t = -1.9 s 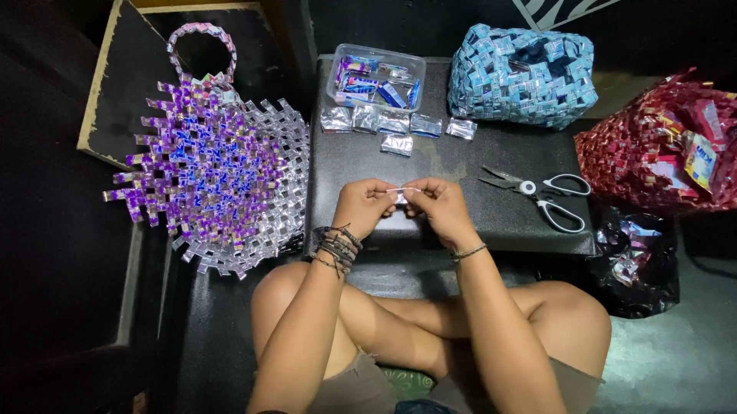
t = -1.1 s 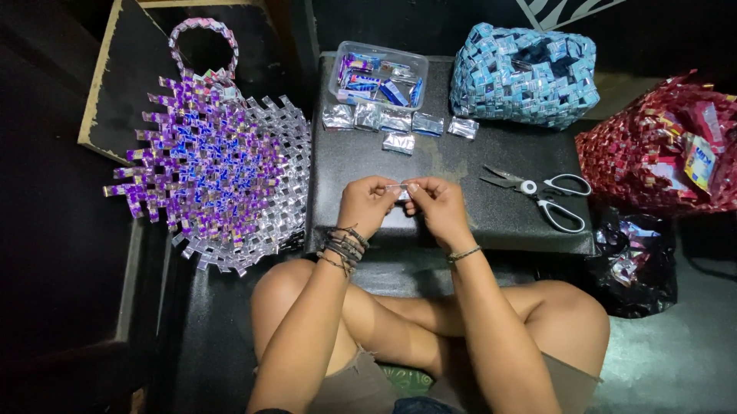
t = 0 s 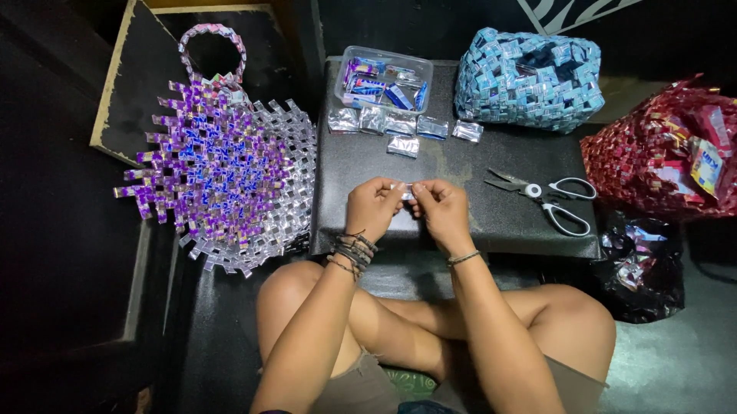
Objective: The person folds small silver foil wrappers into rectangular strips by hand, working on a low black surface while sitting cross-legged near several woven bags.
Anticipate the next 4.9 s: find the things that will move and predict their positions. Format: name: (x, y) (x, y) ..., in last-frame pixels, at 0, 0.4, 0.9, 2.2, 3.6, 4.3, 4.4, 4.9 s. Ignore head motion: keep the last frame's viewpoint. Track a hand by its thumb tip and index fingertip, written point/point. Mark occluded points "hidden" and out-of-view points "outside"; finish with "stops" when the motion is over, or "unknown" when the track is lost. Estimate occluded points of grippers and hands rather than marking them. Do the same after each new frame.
left hand: (400, 188)/(399, 190) (395, 190)/(396, 187) (400, 194)/(399, 189) (397, 193)/(400, 196) (390, 197)/(385, 195) (389, 197)/(378, 200) stops
right hand: (417, 185)/(414, 189) (421, 185)/(413, 185) (405, 189)/(408, 191) (408, 193)/(410, 193) (406, 196)/(403, 196) (415, 197)/(414, 198) (417, 198)/(416, 198) (424, 203)/(419, 199)

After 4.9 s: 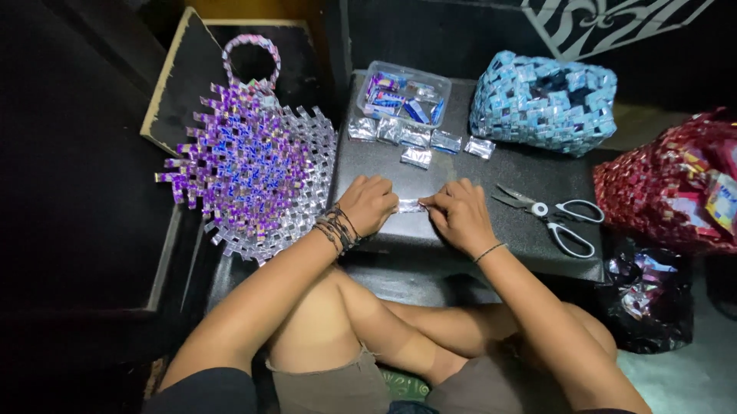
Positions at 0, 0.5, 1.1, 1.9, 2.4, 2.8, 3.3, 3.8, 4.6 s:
small silver foil wrapper: (410, 206) (417, 211) (404, 202) (413, 214) (434, 222) (429, 217) (423, 217) (416, 218) (407, 226)
left hand: (399, 207)/(386, 206) (402, 215)/(399, 210) (404, 205)/(399, 186) (413, 218)/(410, 190) (414, 221)/(421, 205) (420, 225)/(422, 204) (410, 215)/(416, 201) (403, 214)/(413, 205) (395, 214)/(403, 210)
right hand: (431, 211)/(427, 207) (435, 207)/(432, 201) (423, 199)/(420, 208) (424, 218)/(417, 210) (445, 215)/(439, 219) (442, 212)/(441, 216) (431, 217)/(432, 216) (432, 213)/(427, 216) (404, 250)/(424, 223)

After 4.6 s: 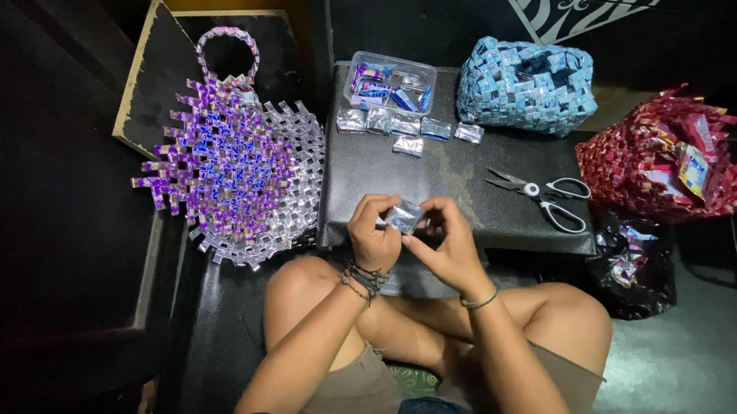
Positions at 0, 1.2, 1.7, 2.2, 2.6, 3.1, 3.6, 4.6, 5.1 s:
small silver foil wrapper: (404, 216) (435, 255) (444, 304) (456, 296) (462, 291) (460, 280) (460, 253) (436, 260) (442, 267)
left hand: (392, 205)/(400, 200) (435, 240)/(439, 244) (438, 310)/(432, 295) (443, 298)/(434, 295) (451, 282)/(448, 287) (448, 276)/(453, 258) (448, 253)/(445, 237) (440, 245)/(438, 244) (437, 259)/(447, 270)
right hand: (401, 241)/(420, 212) (449, 252)/(448, 242) (455, 313)/(458, 304) (472, 295)/(481, 307) (469, 294)/(463, 286) (478, 289)/(483, 295) (462, 269)/(469, 242) (444, 290)/(444, 260) (438, 285)/(439, 287)

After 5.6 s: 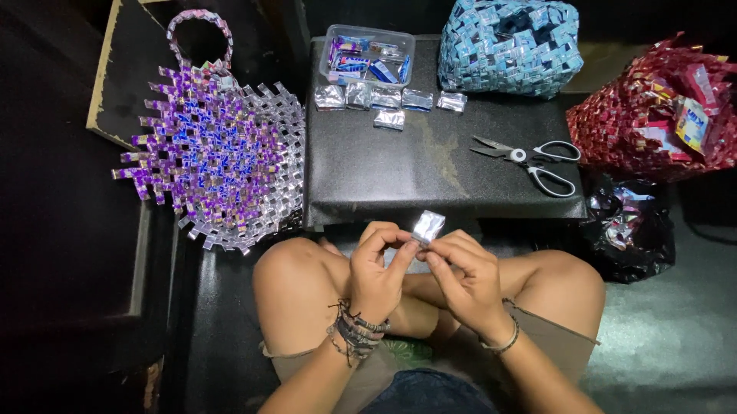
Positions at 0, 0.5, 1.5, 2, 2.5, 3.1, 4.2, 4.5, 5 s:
small silver foil wrapper: (428, 228) (423, 233) (422, 243) (422, 243) (412, 240) (413, 238) (411, 244) (414, 243) (417, 193)
left hand: (415, 242)/(412, 240) (418, 250)/(415, 245) (418, 247)/(414, 246) (408, 242)/(407, 252) (415, 247)/(414, 257) (414, 243)/(411, 261) (399, 240)/(401, 261) (392, 228)/(393, 224) (410, 180)/(412, 190)
right hand: (427, 251)/(416, 247) (427, 246)/(423, 237) (422, 253)/(426, 253) (430, 250)/(429, 250) (420, 254)/(419, 248) (417, 253)/(420, 252) (416, 258)/(427, 258) (429, 256)/(434, 261) (425, 196)/(432, 181)

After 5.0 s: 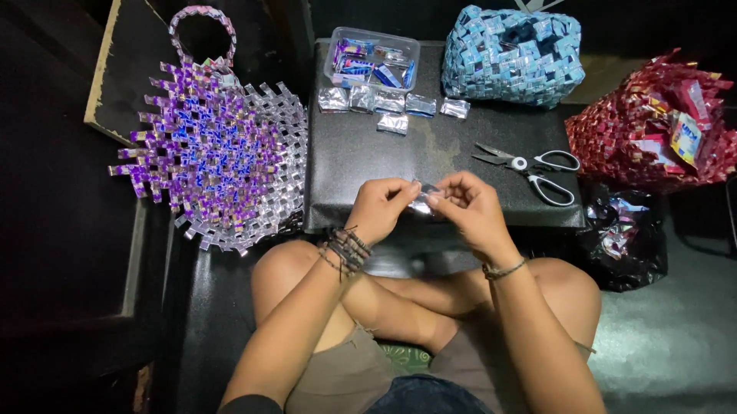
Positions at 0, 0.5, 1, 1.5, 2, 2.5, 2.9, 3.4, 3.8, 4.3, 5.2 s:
small silver foil wrapper: (423, 200) (413, 191) (415, 187) (413, 193) (415, 195) (412, 185) (412, 188) (412, 187) (414, 186) (411, 184) (407, 181)
left hand: (416, 187)/(417, 197) (405, 183)/(407, 178) (401, 187)/(404, 179) (399, 189)/(405, 182) (408, 187)/(410, 183) (404, 191)/(406, 184) (403, 188)/(406, 184) (405, 184)/(405, 182) (404, 184)/(406, 184) (401, 183)/(404, 182) (398, 175)/(404, 180)
right hand: (431, 202)/(437, 188) (423, 186)/(423, 180) (418, 188)/(416, 182) (427, 189)/(421, 181) (424, 193)/(418, 186) (415, 187)/(415, 180) (422, 181)/(421, 185) (420, 178)/(418, 185) (432, 174)/(423, 187) (417, 176)/(418, 185) (425, 176)/(414, 179)

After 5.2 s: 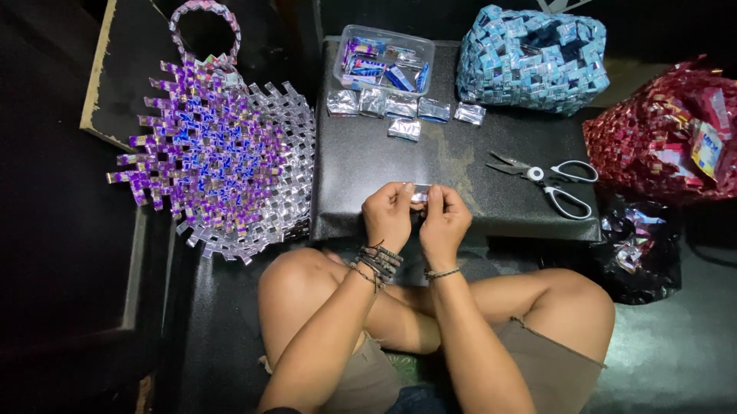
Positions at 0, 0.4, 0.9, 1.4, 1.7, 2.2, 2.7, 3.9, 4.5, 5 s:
small silver foil wrapper: (419, 193) (423, 193) (413, 191) (416, 193) (419, 189) (411, 195) (421, 199) (426, 214) (431, 222) (430, 222)
left hand: (409, 187)/(415, 191) (407, 188)/(414, 192) (420, 191)/(416, 189) (405, 187)/(409, 190) (403, 188)/(406, 187) (396, 187)/(403, 186) (404, 194)/(408, 185) (422, 212)/(424, 208) (418, 221)/(430, 201) (413, 220)/(427, 200)
right hand: (437, 188)/(426, 190) (420, 187)/(422, 189) (433, 184)/(423, 191) (433, 184)/(422, 193) (410, 183)/(411, 188) (428, 184)/(417, 194) (450, 189)/(438, 180) (441, 220)/(446, 209) (447, 229)/(440, 220) (448, 229)/(448, 223)

